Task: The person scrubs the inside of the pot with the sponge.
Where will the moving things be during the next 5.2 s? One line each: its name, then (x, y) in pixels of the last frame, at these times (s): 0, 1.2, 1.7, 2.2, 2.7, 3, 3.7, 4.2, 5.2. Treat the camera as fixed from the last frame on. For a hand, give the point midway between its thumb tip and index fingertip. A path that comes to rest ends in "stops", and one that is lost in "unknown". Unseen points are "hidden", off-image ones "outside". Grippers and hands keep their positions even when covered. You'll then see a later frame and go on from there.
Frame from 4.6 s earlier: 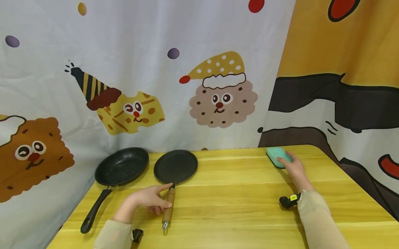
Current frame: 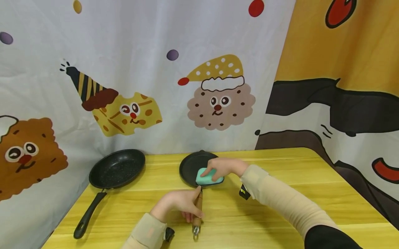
mint green sponge: (209, 176) (198, 176) (192, 173) (190, 168) (190, 162) (195, 158) (206, 152) (214, 153) (227, 166)
right hand: (209, 179) (194, 180) (189, 176) (187, 171) (187, 166) (192, 161) (204, 157) (213, 157) (225, 168)

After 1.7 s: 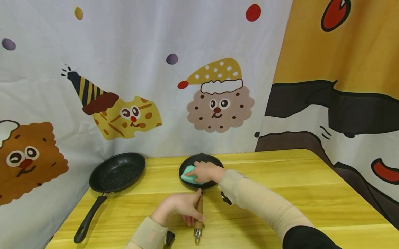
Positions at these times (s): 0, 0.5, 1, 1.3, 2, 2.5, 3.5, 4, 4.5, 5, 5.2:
mint green sponge: (193, 175) (190, 170) (190, 165) (195, 160) (206, 154) (214, 155) (227, 168) (228, 172) (227, 175) (219, 180) (213, 181)
right hand: (189, 179) (187, 174) (187, 168) (192, 164) (204, 159) (213, 159) (225, 170) (227, 174) (224, 177) (216, 183) (209, 185)

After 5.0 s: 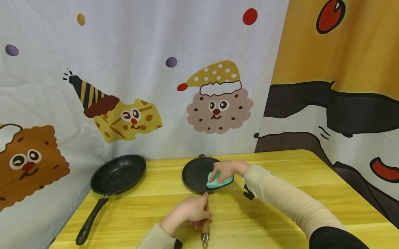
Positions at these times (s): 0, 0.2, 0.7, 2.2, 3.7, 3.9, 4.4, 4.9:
mint green sponge: (219, 181) (213, 181) (201, 181) (189, 171) (205, 171) (205, 173) (202, 176) (193, 178)
right hand: (216, 183) (209, 186) (197, 186) (186, 174) (203, 174) (204, 176) (198, 180) (188, 181)

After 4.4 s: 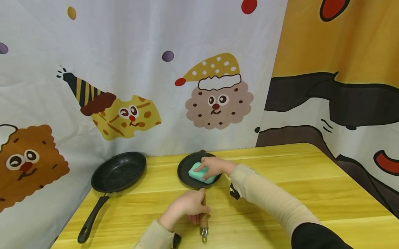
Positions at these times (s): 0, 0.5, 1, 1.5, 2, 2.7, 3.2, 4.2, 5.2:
mint green sponge: (202, 173) (193, 175) (189, 171) (189, 166) (196, 163) (205, 163) (204, 167) (207, 158) (215, 156)
left hand: (209, 209) (209, 207) (208, 205) (208, 206) (209, 207) (209, 207) (209, 208) (209, 202) (204, 199)
right hand: (199, 177) (189, 178) (184, 173) (184, 168) (192, 163) (201, 164) (200, 169) (207, 154) (218, 153)

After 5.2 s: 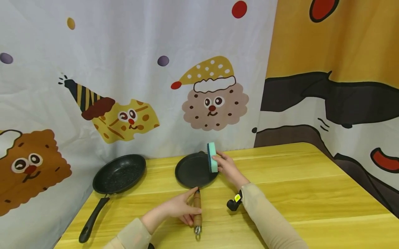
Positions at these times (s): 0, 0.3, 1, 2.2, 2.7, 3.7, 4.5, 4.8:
flat black pan with wooden handle: (196, 174) (197, 174) (213, 172) (246, 168) stops
black frying pan with black handle: (118, 178) (118, 178) (118, 178) (118, 178) (118, 178) (118, 178) (144, 180) (160, 178)
mint green sponge: (213, 157) (212, 157) (227, 157) (264, 150) (245, 146) (170, 153) (159, 159) (174, 157)
left hand: (200, 199) (202, 199) (220, 198) (254, 190) (177, 198) (102, 201) (133, 204) (153, 204)
right hand: (215, 153) (215, 153) (230, 153) (269, 148) (249, 141) (171, 148) (159, 154) (175, 153)

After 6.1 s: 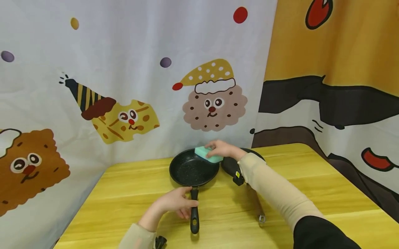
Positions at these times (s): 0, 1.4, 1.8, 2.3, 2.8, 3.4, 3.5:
mint green sponge: (208, 154) (206, 178) (195, 180) (186, 176) (181, 172) (181, 163) (183, 161)
right hand: (205, 153) (203, 182) (191, 182) (184, 178) (182, 177) (184, 165) (185, 163)

